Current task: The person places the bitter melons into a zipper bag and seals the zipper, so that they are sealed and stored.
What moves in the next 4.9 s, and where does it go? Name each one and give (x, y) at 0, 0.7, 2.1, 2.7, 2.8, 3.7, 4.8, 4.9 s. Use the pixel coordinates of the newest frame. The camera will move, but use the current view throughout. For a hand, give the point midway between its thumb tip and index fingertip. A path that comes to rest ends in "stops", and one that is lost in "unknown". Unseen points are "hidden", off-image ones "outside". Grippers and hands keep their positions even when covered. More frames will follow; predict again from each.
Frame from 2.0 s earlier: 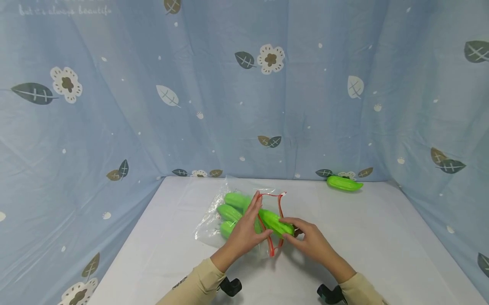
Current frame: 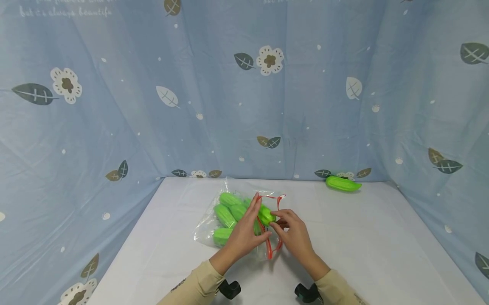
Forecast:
right hand: (269, 222) (267, 221) (292, 226) (309, 224) (311, 225) (323, 213) (335, 200) (337, 199)

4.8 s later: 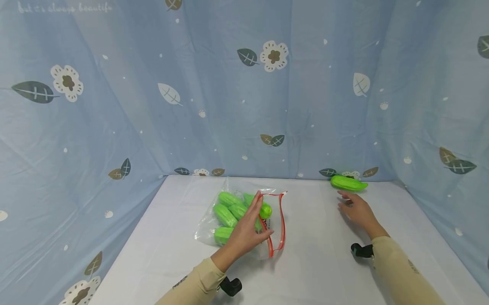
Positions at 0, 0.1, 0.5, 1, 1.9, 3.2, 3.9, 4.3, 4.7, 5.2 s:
green bitter melon: (348, 183) (348, 183) (348, 183) (347, 183) (346, 184) (341, 196) (335, 204) (329, 209) (324, 216) (317, 225)
right hand: (340, 200) (342, 199) (349, 193) (355, 187) (354, 190) (347, 201) (341, 211) (336, 216) (330, 223) (322, 233)

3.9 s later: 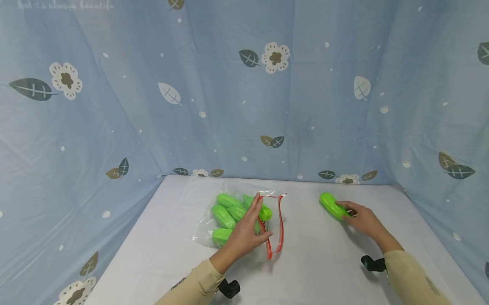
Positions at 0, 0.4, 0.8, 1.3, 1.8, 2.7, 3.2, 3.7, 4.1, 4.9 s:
green bitter melon: (334, 207) (329, 212) (323, 219) (316, 227) (310, 235) (306, 239) (304, 237) (300, 230) (292, 228) (282, 222)
right hand: (340, 213) (335, 219) (329, 226) (321, 235) (315, 244) (311, 248) (310, 245) (305, 240) (299, 237) (288, 230)

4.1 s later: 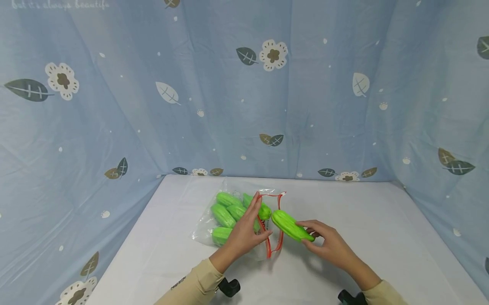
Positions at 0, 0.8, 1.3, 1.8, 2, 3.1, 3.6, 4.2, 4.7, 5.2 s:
green bitter melon: (291, 226) (282, 220) (278, 218) (275, 213) (275, 213) (268, 215) (268, 212) (264, 210) (263, 207) (260, 203)
right hand: (298, 235) (287, 228) (283, 226) (279, 222) (278, 220) (272, 221) (272, 218) (269, 219) (268, 216) (266, 213)

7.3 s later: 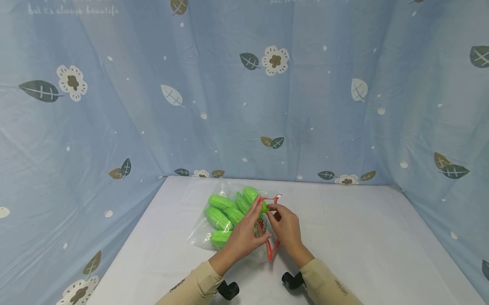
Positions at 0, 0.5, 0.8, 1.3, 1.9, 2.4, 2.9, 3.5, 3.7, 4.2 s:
green bitter melon: (255, 200) (256, 201) (258, 202) (262, 206) (265, 208) stops
left hand: (266, 219) (267, 221) (269, 222) (267, 224) (260, 217) (259, 203) (268, 199) (275, 197) (277, 197) (279, 199)
right hand: (265, 211) (266, 214) (269, 215) (276, 217) (285, 214) (285, 203) (284, 202) (283, 202) stops

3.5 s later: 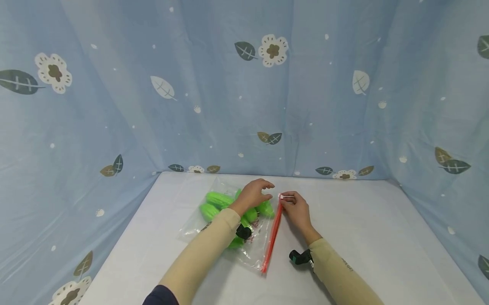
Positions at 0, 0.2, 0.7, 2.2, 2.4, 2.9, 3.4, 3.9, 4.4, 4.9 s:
right hand: (280, 199) (279, 199) (277, 200) (277, 206) (276, 206) (272, 205) (272, 206) (272, 209) (273, 212) (272, 215)

